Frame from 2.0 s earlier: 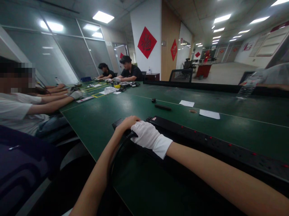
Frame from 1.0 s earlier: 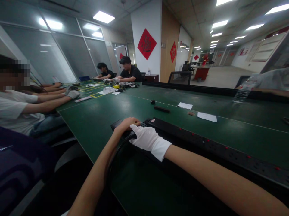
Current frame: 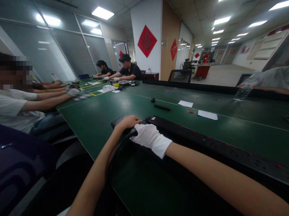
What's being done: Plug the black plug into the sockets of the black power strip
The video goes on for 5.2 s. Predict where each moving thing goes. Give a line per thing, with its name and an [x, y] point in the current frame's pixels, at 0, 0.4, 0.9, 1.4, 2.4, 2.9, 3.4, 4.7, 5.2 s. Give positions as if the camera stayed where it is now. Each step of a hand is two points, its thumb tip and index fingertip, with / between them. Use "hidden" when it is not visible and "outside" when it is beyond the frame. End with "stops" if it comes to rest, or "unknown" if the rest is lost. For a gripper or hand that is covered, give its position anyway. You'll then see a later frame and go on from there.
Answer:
black plug with cord: [135, 132] [135, 132] [134, 132] [133, 133] [127, 126] [130, 125] [128, 127] stops
left hand: [140, 124]/[138, 122] [139, 122]/[137, 121] [135, 121]/[133, 119] [133, 119]/[131, 116] [128, 118]/[127, 116] [128, 119]/[127, 117] unknown
right hand: [130, 134]/[134, 128] [130, 134]/[134, 128] [131, 132]/[134, 128] [131, 134]/[133, 128] [121, 129]/[126, 123] [125, 127]/[130, 121] [125, 128]/[127, 122] stops

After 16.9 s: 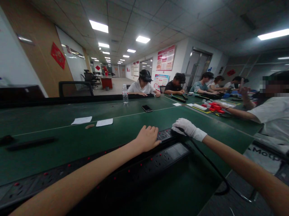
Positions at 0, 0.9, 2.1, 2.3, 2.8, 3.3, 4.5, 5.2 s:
left hand: [162, 141]/[158, 129] [172, 141]/[170, 130] [174, 141]/[166, 126] [174, 141]/[164, 130] [173, 141]/[165, 131] [173, 141]/[171, 126] [173, 140]/[173, 129] [174, 133]/[173, 130]

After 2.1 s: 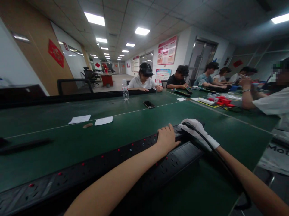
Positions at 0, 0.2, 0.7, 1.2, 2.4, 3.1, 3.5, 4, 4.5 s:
left hand: [180, 140]/[171, 124] [180, 140]/[169, 128] [180, 140]/[169, 129] [180, 140]/[177, 124] [180, 140]/[178, 126] [180, 132]/[179, 127] [178, 130]/[176, 127] stops

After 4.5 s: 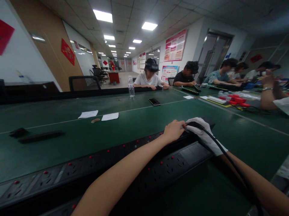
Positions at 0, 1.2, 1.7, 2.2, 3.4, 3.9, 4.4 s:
black plug with cord: [191, 125] [190, 126] [214, 116] [187, 123] [186, 126] [187, 125] [187, 123]
left hand: [185, 128]/[185, 127] [187, 129]/[180, 125] [184, 139]/[176, 125] [179, 141]/[176, 126] [184, 140]/[194, 127] [190, 129]/[186, 136] [190, 134]/[187, 138]
right hand: [188, 127]/[188, 123] [190, 124]/[188, 123] [207, 114]/[201, 117] [183, 123]/[183, 125] [186, 124]/[183, 122] unknown

